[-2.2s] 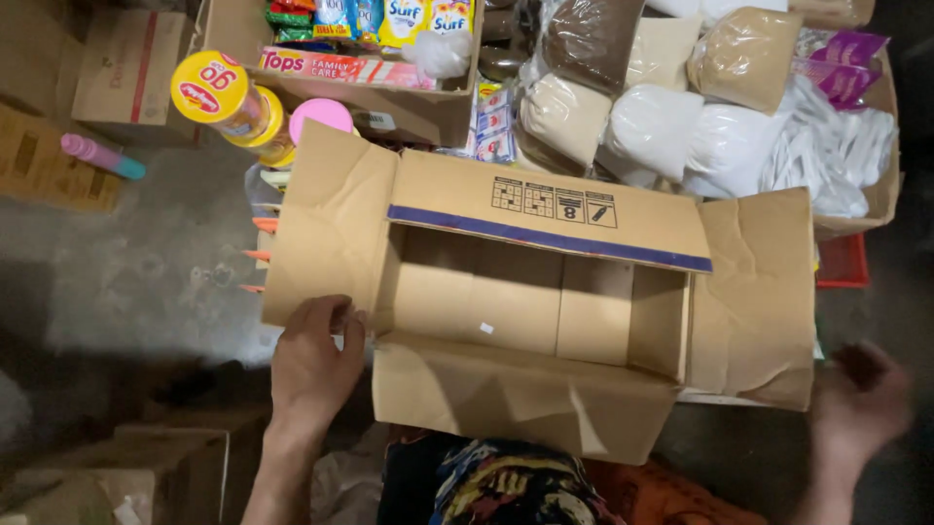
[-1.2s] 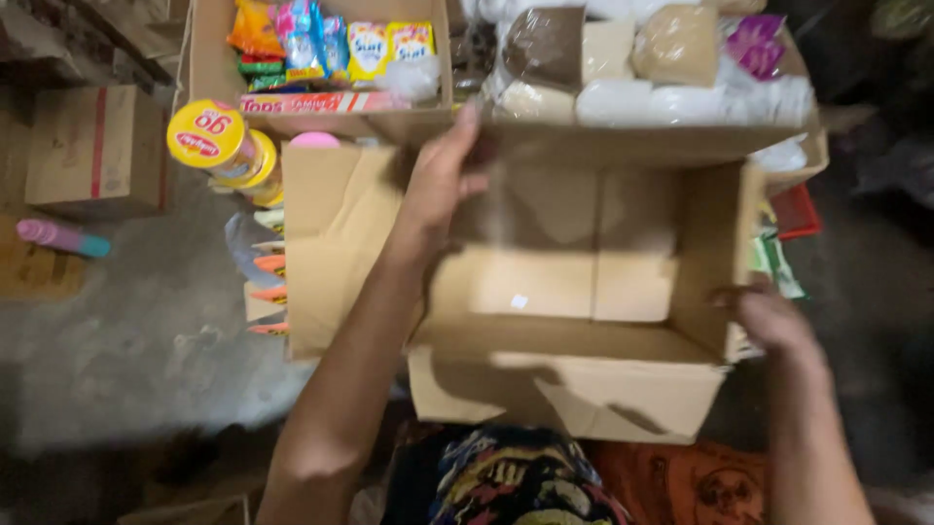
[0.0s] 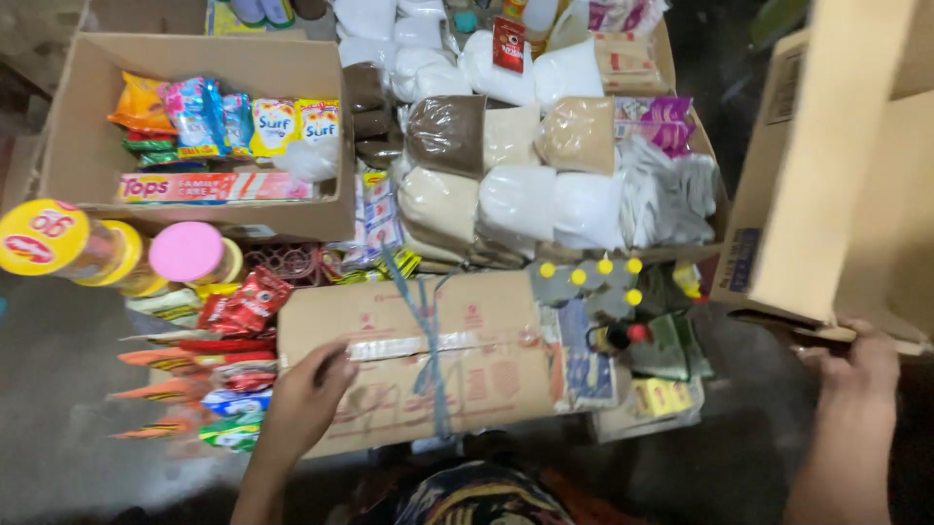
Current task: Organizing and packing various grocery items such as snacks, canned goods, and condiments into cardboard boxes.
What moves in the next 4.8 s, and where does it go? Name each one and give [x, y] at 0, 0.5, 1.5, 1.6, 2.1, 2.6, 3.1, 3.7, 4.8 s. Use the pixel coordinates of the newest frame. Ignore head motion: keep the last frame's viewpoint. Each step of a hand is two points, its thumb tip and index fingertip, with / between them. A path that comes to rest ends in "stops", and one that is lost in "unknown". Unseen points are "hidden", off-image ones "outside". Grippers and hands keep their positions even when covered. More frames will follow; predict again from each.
empty open cardboard box with blue stripe: [854, 182] [749, 95] [673, 131] stops
length of blue plastic twine: hidden hidden hidden hidden [446, 346] [441, 326] [520, 343] [592, 365] hidden
left hand: [353, 370]/[346, 346] [396, 398]/[379, 379] [422, 378]/[409, 371] [425, 372]/[409, 358] [430, 377]/[426, 358] [403, 357]/[409, 347] [409, 326]/[416, 301] [415, 335]/[413, 326] unknown
right hand: [849, 314]/[831, 308] [753, 203]/[735, 203] [725, 213]/[719, 236] [732, 225]/[736, 239] [477, 331]/[480, 328] [456, 319]/[458, 321] [608, 386]/[605, 387] [687, 447]/[704, 433] [680, 432]/[696, 412]

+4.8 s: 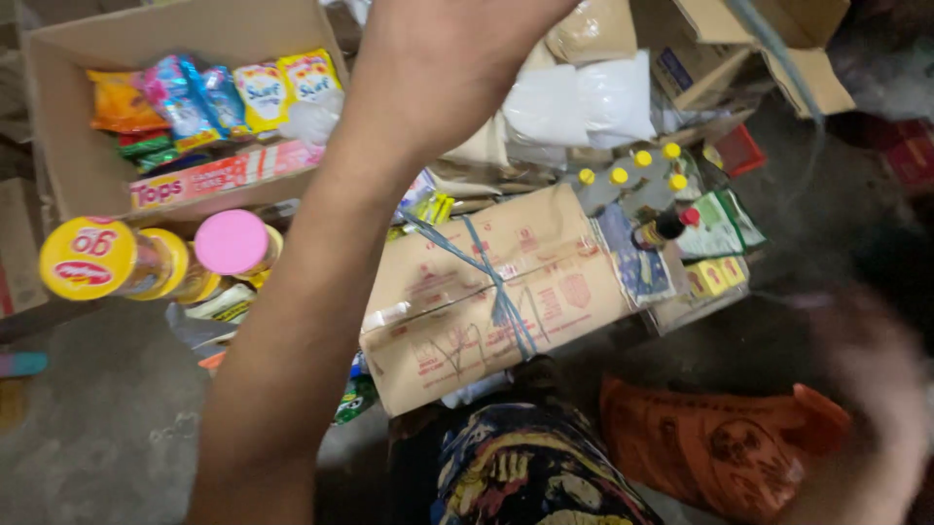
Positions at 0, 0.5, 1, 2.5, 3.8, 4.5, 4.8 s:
length of blue plastic twine: hidden [652, 114] [498, 71] [329, 270] [467, 266] [411, 198] [418, 174]
right hand: [793, 315]/[800, 293] [612, 144]/[615, 129] [432, 213]/[414, 149] [574, 172]/[569, 192] [537, 247]/[533, 256] [494, 260]/[476, 256] [491, 294]/[477, 277]

